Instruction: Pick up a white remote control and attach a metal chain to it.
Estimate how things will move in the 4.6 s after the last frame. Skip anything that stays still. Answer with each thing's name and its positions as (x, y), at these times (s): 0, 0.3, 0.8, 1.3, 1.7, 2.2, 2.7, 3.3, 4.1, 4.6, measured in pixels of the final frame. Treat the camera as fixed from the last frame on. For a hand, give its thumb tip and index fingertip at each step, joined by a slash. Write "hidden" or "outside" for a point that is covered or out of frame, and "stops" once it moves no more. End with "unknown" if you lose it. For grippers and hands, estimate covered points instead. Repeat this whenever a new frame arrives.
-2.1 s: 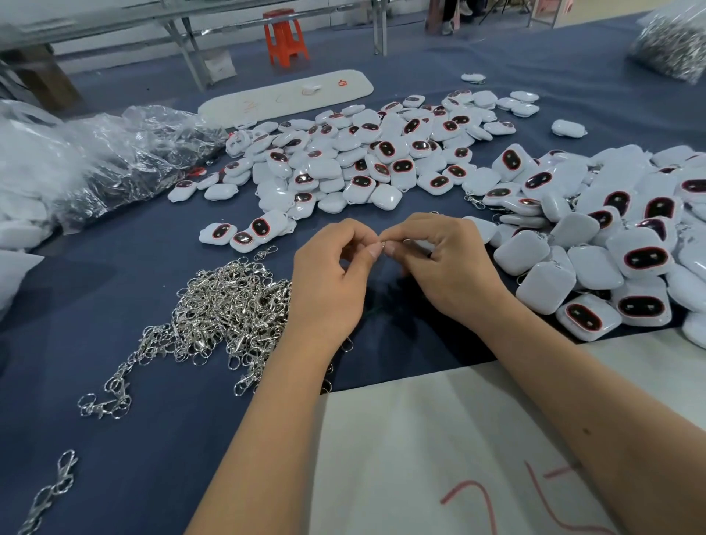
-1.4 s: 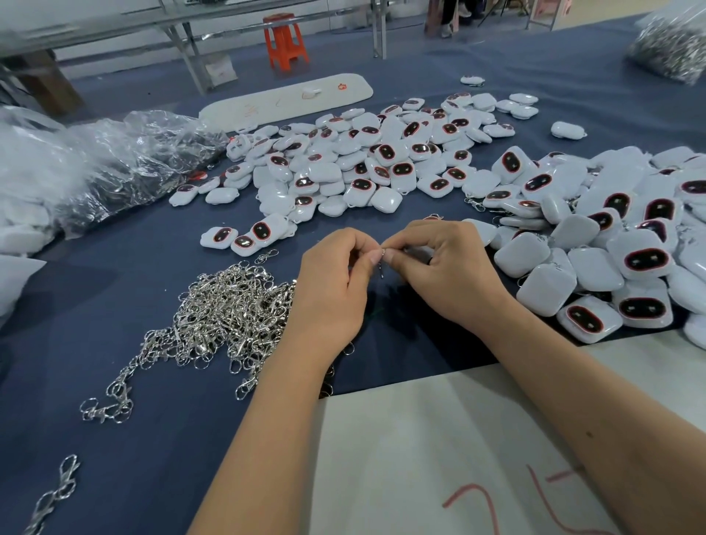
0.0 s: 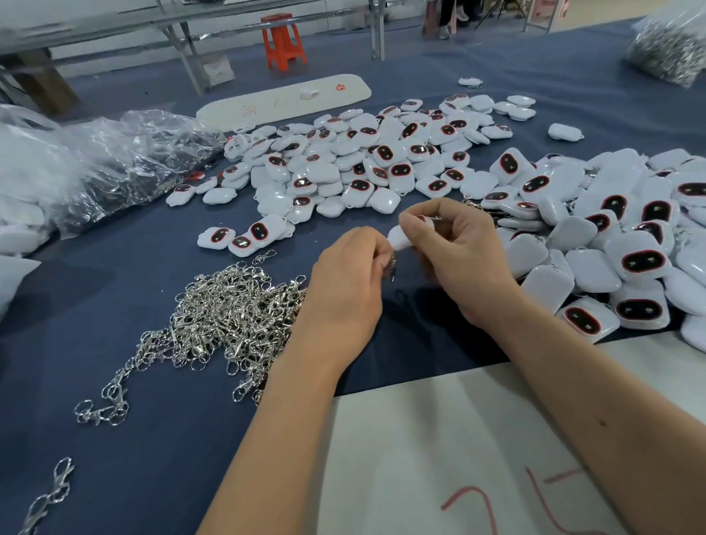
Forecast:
white remote control with red-rimmed black buttons: (408, 233) (418, 243) (419, 244) (416, 245) (421, 235) (413, 232) (410, 227) (395, 231) (398, 239) (402, 219)
silver metal keychain clasp: (392, 267) (395, 270) (397, 272) (395, 276) (400, 257) (383, 265) (384, 258) (361, 249) (372, 259) (370, 234)
left hand: (374, 256)/(383, 264) (377, 259)/(386, 266) (380, 260)/(387, 267) (373, 257)/(382, 266) (391, 254)/(400, 246) (381, 255)/(385, 259) (380, 250)/(381, 259) (359, 234)/(357, 226) (357, 258)/(368, 259) (369, 239)/(375, 238)
right hand: (405, 218)/(405, 225) (422, 222)/(408, 233) (418, 212)/(410, 233) (404, 216)/(411, 239) (423, 189)/(415, 232) (390, 231)/(400, 229) (385, 234)/(396, 223) (388, 244)/(384, 222) (381, 249)/(390, 239) (395, 228)/(390, 212)

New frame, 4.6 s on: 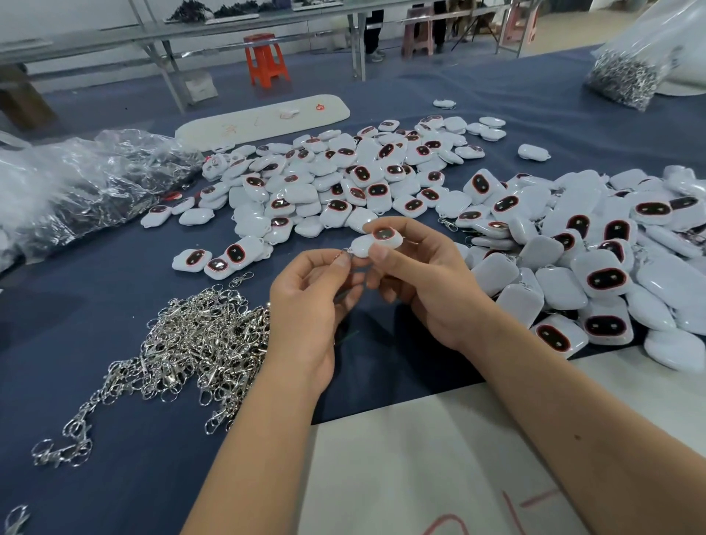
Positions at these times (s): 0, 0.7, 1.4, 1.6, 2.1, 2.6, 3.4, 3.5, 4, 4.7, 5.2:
silver metal keychain clasp: (345, 257) (347, 272) (344, 274) (344, 270) (347, 268) (338, 269) (349, 259) (346, 260) (338, 273) (342, 267) (346, 264)
left hand: (345, 261)/(350, 261) (339, 270)/(351, 269) (335, 257)/(345, 270) (334, 266)/(349, 255) (347, 271)/(343, 259) (335, 270)/(338, 257) (340, 265)/(340, 265) (334, 263)/(335, 263) (320, 261)/(331, 261) (346, 270)/(342, 265) (354, 266)/(348, 266)
right hand: (370, 251)/(365, 234) (363, 259)/(367, 251) (375, 246)/(363, 243) (375, 252)/(364, 240) (372, 256)/(365, 240) (369, 259)/(366, 236) (378, 260)/(368, 231) (376, 262)/(367, 230) (370, 262)/(364, 243) (377, 250)/(377, 232) (373, 249)/(392, 232)

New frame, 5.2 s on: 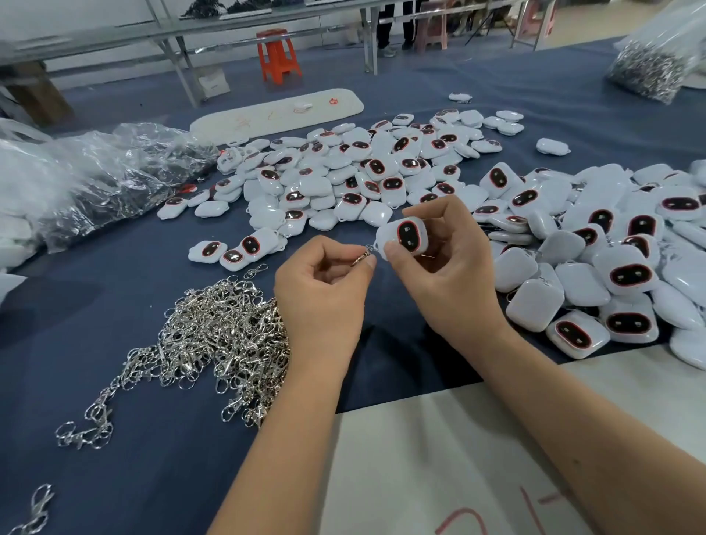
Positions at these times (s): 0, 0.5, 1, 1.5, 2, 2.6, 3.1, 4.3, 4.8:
white remote control with red-rimmed black buttons: (402, 238) (403, 233) (390, 244) (381, 248) (391, 240) (393, 241) (391, 248) (405, 250) (413, 243)
silver metal keychain clasp: (362, 256) (380, 254) (369, 262) (362, 267) (362, 267) (365, 256) (367, 274) (372, 270) (376, 267)
left hand: (370, 259)/(364, 258) (354, 274)/(373, 258) (363, 260)/(353, 246) (363, 265)/(360, 246) (360, 270)/(363, 248) (363, 261)/(358, 250) (357, 264)/(370, 262) (354, 267)/(381, 258) (353, 264)/(373, 264)
right hand: (389, 242)/(409, 225) (390, 240)/(406, 222) (377, 250)/(399, 233) (374, 257)/(383, 243) (394, 241)/(390, 223) (395, 232)/(391, 224) (385, 237)/(390, 235) (412, 206)/(418, 256) (418, 202)/(420, 243)

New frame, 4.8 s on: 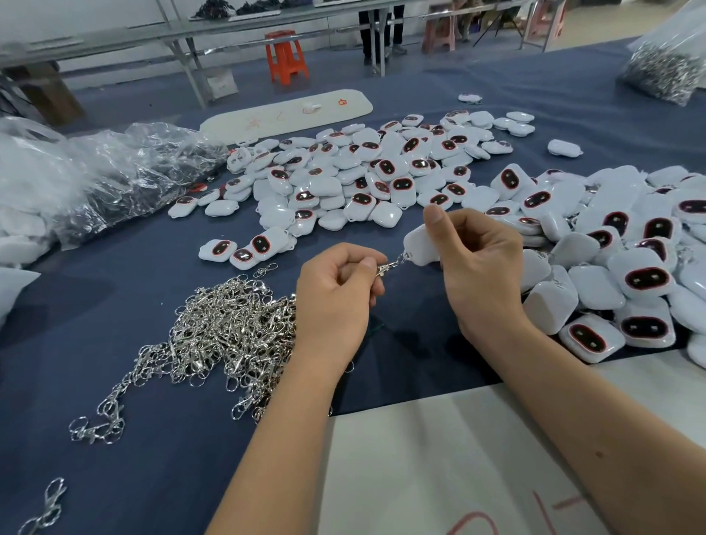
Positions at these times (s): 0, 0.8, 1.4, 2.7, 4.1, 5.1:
white remote control with red-rimmed black buttons: (385, 214) (385, 214) (385, 214) hidden (420, 262) (416, 266)
left hand: (364, 263)/(384, 264) (394, 275)/(394, 273) (377, 269)/(381, 267) (327, 271)/(340, 261) (372, 259)/(376, 254) (368, 263)/(374, 268)
right hand: (431, 203)/(431, 243) (423, 212)/(422, 242) (462, 206)/(495, 210) (368, 260)/(365, 247) (383, 257)/(377, 251) (385, 261)/(374, 260)

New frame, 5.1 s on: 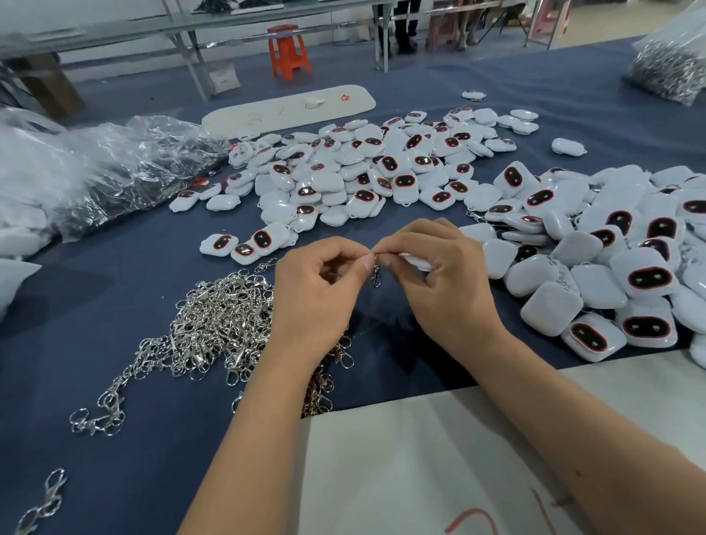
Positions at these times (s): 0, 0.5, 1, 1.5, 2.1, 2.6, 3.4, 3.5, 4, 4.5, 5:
white remote control with red-rimmed black buttons: (418, 263) (421, 263) (432, 256) (417, 249) (417, 263) (419, 260) (415, 251) (416, 252) stops
silver metal keychain clasp: (376, 272) (376, 270) (383, 261) (387, 278) (391, 287) (391, 276) (389, 279) (389, 276) (391, 280) (392, 273) (390, 270)
left hand: (370, 259)/(377, 265) (365, 260)/(376, 265) (372, 244)/(379, 249) (368, 266)/(379, 273) (365, 278)/(378, 281) (379, 266)/(383, 270) (376, 274)/(385, 276) (377, 275)/(385, 278) (379, 277)/(387, 283) (376, 272)/(386, 279) (368, 274)/(386, 276)
right hand: (387, 257)/(376, 257) (387, 257)/(378, 257) (388, 249)/(380, 250) (405, 228)/(410, 234) (395, 250)/(393, 259) (398, 244)/(397, 251) (392, 232)/(401, 232) (393, 232)/(403, 236) (392, 234)/(401, 240) (397, 234)/(410, 242) (403, 229)/(412, 239)

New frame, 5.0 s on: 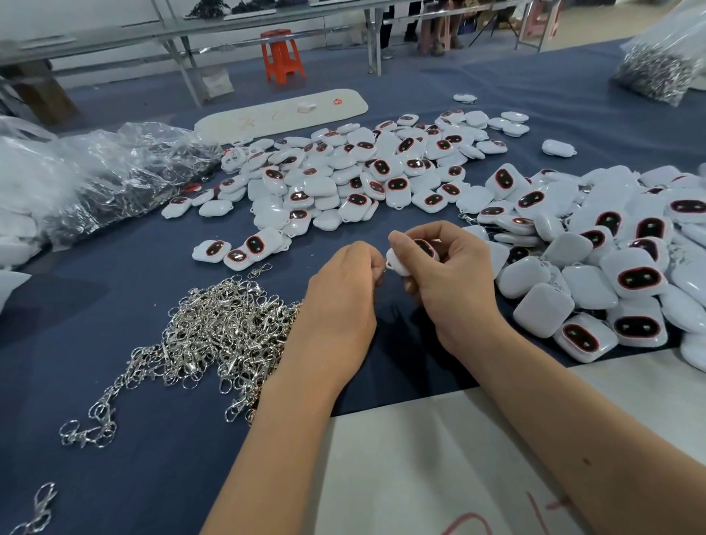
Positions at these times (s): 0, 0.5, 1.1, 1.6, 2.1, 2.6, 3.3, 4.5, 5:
white remote control with red-rimmed black buttons: (413, 256) (411, 252) (407, 257) (404, 257) (405, 254) (393, 254) (392, 243) (392, 235) (390, 243)
silver metal keychain clasp: (383, 274) (382, 274) (379, 275) (375, 271) (379, 271) (366, 274) (366, 262) (363, 255) (364, 273)
left hand: (361, 279)/(378, 280) (362, 280)/(378, 285) (358, 281)/(374, 283) (362, 268)/(372, 275) (369, 264)/(379, 259) (349, 265)/(364, 267) (353, 252)/(357, 250) (358, 253)/(361, 249) (342, 272)/(356, 268)
right hand: (394, 233)/(404, 242) (393, 238)/(401, 240) (387, 244)/(393, 246) (386, 245)/(393, 246) (387, 241)/(391, 244) (374, 252)/(385, 243) (385, 236)/(386, 235) (390, 240)/(384, 227) (380, 242)/(380, 236)

